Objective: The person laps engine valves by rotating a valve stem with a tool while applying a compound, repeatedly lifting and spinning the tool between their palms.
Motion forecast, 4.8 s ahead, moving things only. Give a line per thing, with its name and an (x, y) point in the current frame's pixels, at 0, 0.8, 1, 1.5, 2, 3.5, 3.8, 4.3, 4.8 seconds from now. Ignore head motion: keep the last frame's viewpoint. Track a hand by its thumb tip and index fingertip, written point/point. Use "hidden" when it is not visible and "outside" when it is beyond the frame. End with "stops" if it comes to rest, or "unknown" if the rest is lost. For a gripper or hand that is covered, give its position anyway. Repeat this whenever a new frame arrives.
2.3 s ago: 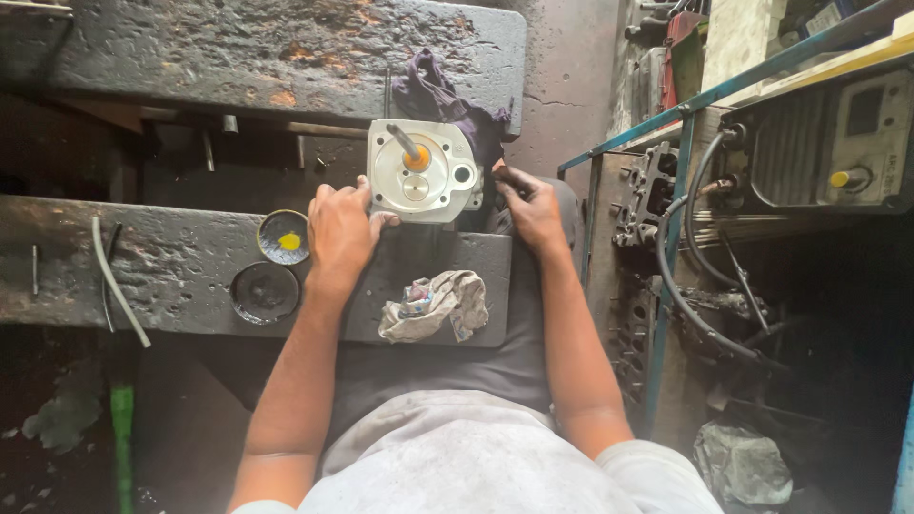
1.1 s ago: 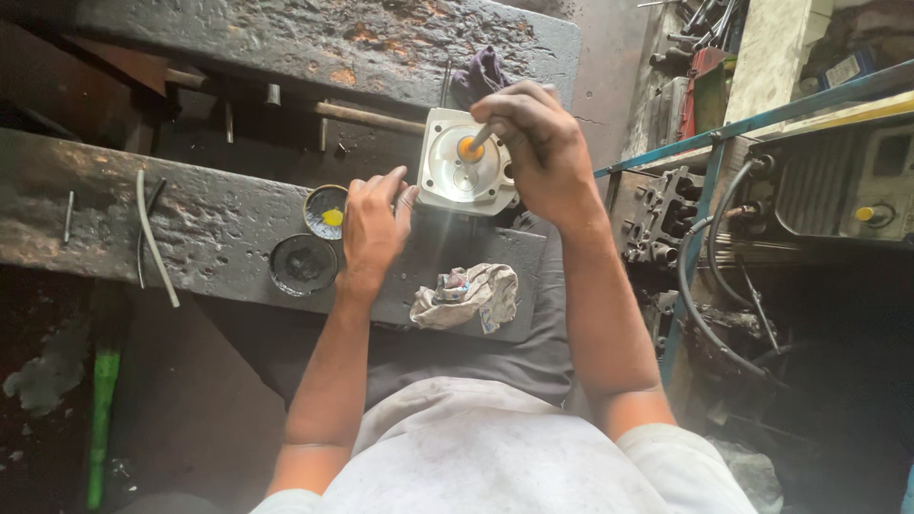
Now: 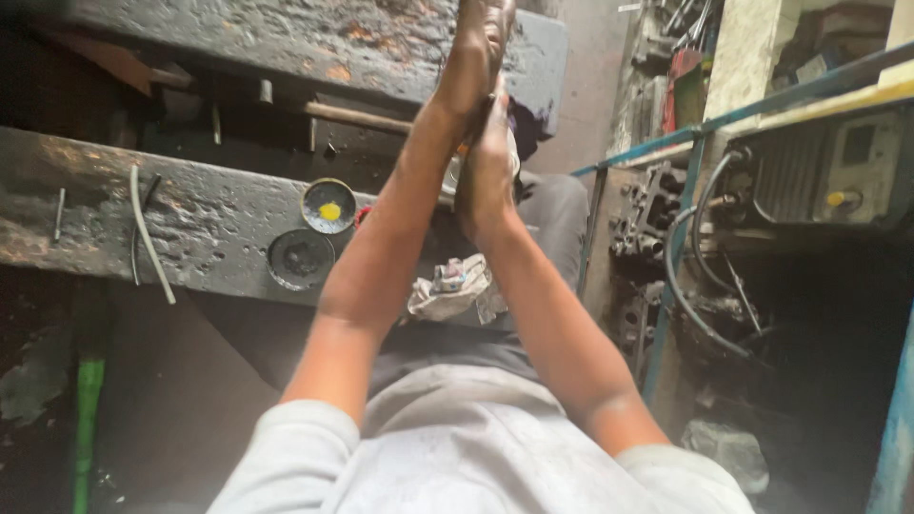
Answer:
valve lapping stick with orange suction cup: hidden hidden (481, 115) (477, 98) hidden (484, 139) (488, 136) (487, 136) (493, 123)
left hand: (488, 28)/outside (449, 34)/outside (501, 156)/(488, 73) (439, 65)/(505, 32) outside (393, 269)/(374, 225) (394, 268)/(374, 223) (442, 254)/(418, 200) (480, 211)/(458, 154)
right hand: (502, 89)/(494, 61) (482, 94)/(483, 65) (530, 37)/(505, 28) (519, 56)/(526, 32) (480, 117)/(485, 88) (495, 113)/(512, 67) (501, 117)/(510, 69) (480, 120)/(501, 78) (498, 109)/(502, 78)

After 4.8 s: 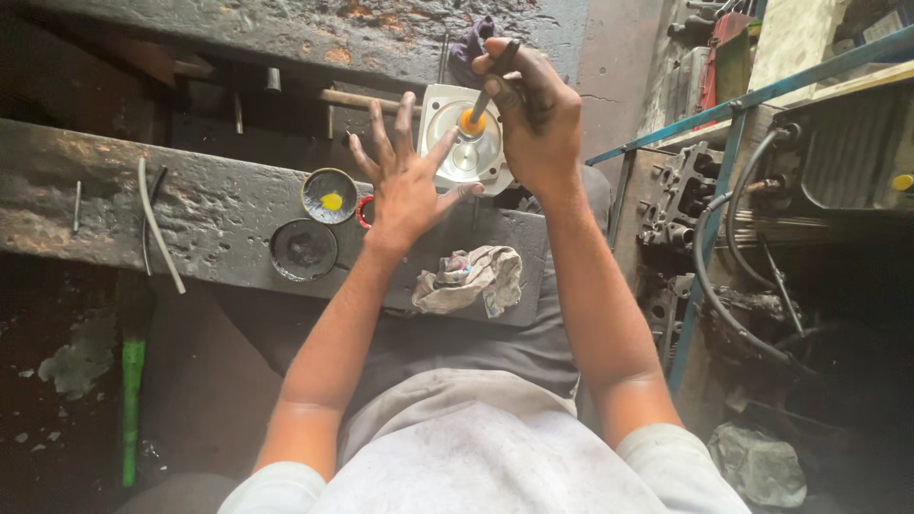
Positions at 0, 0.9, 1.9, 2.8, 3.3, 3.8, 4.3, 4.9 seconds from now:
valve lapping stick with orange suction cup: (486, 96) (478, 108) (491, 83) (476, 102) (466, 96) (488, 91) (486, 109) (475, 112)
left hand: (480, 191)/(456, 132) (472, 291)/(461, 283) (488, 110)/(489, 27) (423, 20)/outside (443, 18)/outside (469, 88)/(466, 24) (298, 167)/(314, 128) outside
right hand: (489, 80)/(493, 45) (486, 41)/(490, 87) (555, 3)/outside (513, 64)/(521, 29) (498, 73)/(502, 46) (540, 31)/(526, 8) (526, 7)/(522, 69) (526, 46)/(507, 27)

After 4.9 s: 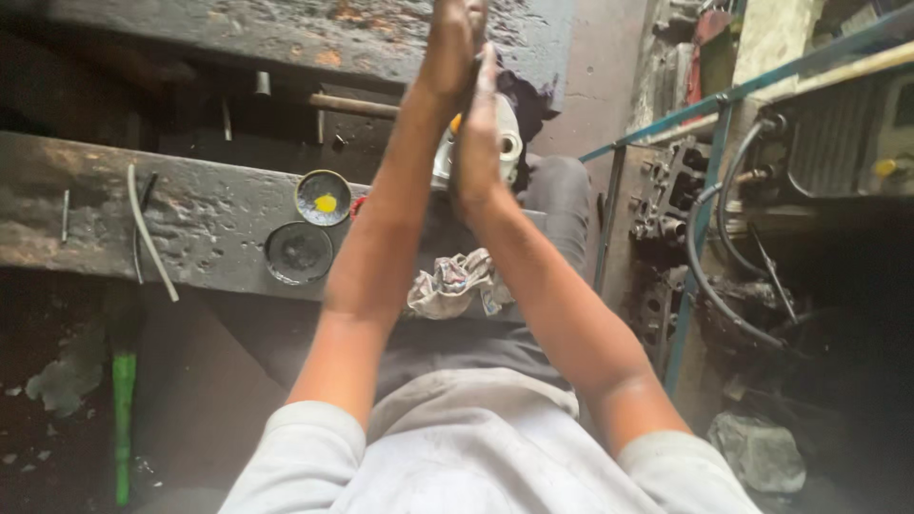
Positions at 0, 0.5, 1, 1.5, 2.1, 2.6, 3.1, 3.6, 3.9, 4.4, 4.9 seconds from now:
valve lapping stick with orange suction cup: (466, 109) (459, 108) (468, 105) (477, 101) (475, 98) (473, 105) (471, 109) (473, 112) (471, 104) (479, 100) (481, 90)
left hand: outside (440, 38)/outside (472, 108)/(465, 39) (479, 154)/(461, 79) (358, 266)/(311, 228) (365, 247)/(323, 210) (362, 241)/(330, 213) (365, 238)/(328, 211) (394, 199)/(359, 149) (443, 167)/(449, 112) (440, 166)/(454, 110)
right hand: (515, 41)/(495, 23) (500, 58)/(484, 43) (524, 6)/(466, 27) outside/(492, 9) (481, 95)/(483, 44) (469, 96)/(483, 58) (457, 104)/(476, 75) (460, 108)/(473, 82) (471, 102)/(476, 70) (467, 106)/(487, 59) (478, 98)/(482, 68)

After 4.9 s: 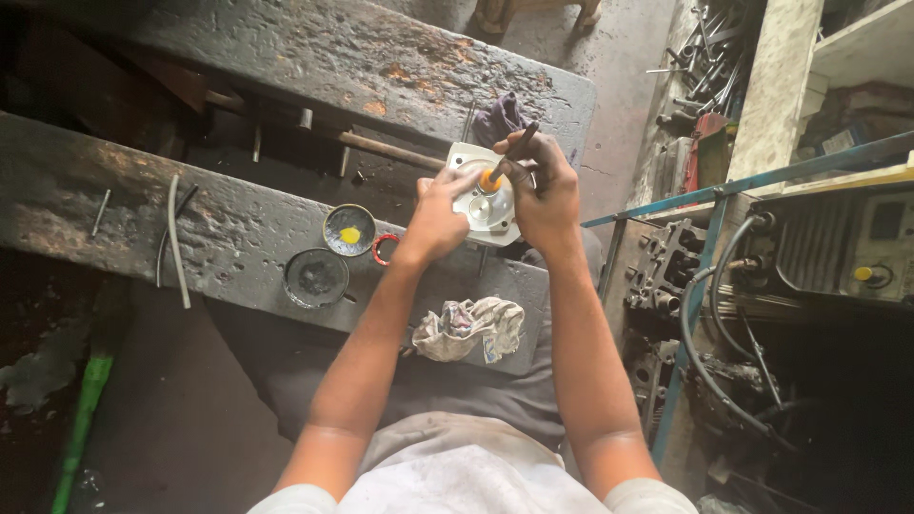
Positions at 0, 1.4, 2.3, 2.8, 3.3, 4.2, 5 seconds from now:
valve lapping stick with orange suction cup: (508, 157) (502, 161) (511, 166) (512, 164) (505, 168) (498, 175) (494, 186)
crumpled off-white rag: (468, 328) (468, 328) (468, 328) (468, 328) (468, 328) (490, 331) (476, 338)
left hand: (459, 217)/(479, 170) (479, 211)/(479, 169) (471, 215)/(479, 169) (460, 211)/(480, 166) (449, 215)/(478, 166) (472, 324)/(469, 317) (465, 341)/(450, 301)
right hand: (505, 163)/(512, 140) (500, 163)/(502, 136) (499, 162)/(515, 153) (501, 161)/(517, 150) (494, 163)/(519, 140) (520, 83)/(522, 132) (501, 98)/(511, 145)

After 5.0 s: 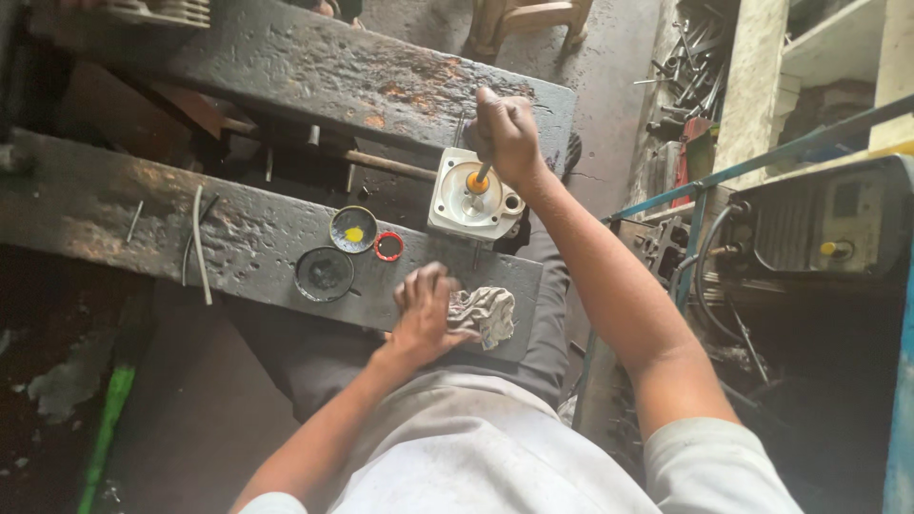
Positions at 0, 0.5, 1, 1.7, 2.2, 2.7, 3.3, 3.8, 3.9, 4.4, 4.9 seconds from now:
valve lapping stick with orange suction cup: (484, 168) (498, 145) (512, 142) (476, 148) (503, 147) (497, 159) (481, 147) (476, 161) (475, 158) (493, 148) (486, 152)
crumpled off-white rag: (478, 314) (471, 296) stops
left hand: (468, 320)/(451, 281) (492, 90)/(507, 57) (501, 153)/(503, 100) (487, 142)/(503, 109) (493, 130)/(494, 89) (481, 178)/(484, 129) (432, 199)/(423, 158) (339, 159)/(356, 140) (353, 153)/(368, 135) (476, 139)/(485, 99) (516, 152)/(491, 104)
right hand: (484, 90)/(497, 131) (533, 89)/(556, 76) (563, 76)/(575, 68) (507, 139)/(505, 125) (547, 104)/(542, 97) (541, 103)/(543, 100) (549, 58)/(520, 44) (496, 71)/(497, 118) (495, 74)/(492, 124) (516, 104)/(494, 106) (505, 96)/(543, 84)

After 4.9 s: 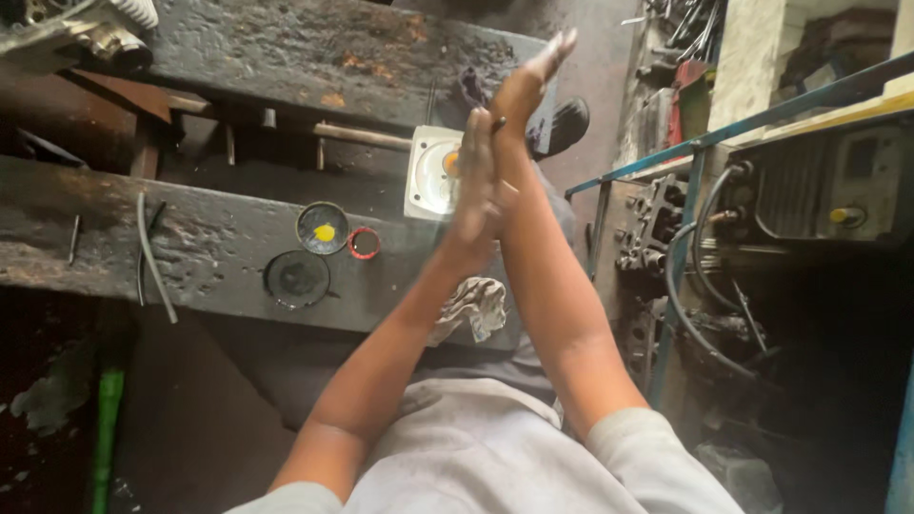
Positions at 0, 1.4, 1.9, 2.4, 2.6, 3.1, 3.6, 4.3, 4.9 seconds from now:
left hand: (503, 152)/(471, 91) (509, 282)/(481, 209) (475, 297)/(475, 280) stops
right hand: (487, 79)/(531, 57) (546, 40)/(537, 18) (477, 125)/(469, 116) (466, 132)/(488, 125) (469, 132)/(477, 95) (490, 128)/(481, 119) (468, 139)/(462, 129) (471, 129)/(466, 110) (464, 146)/(477, 132)

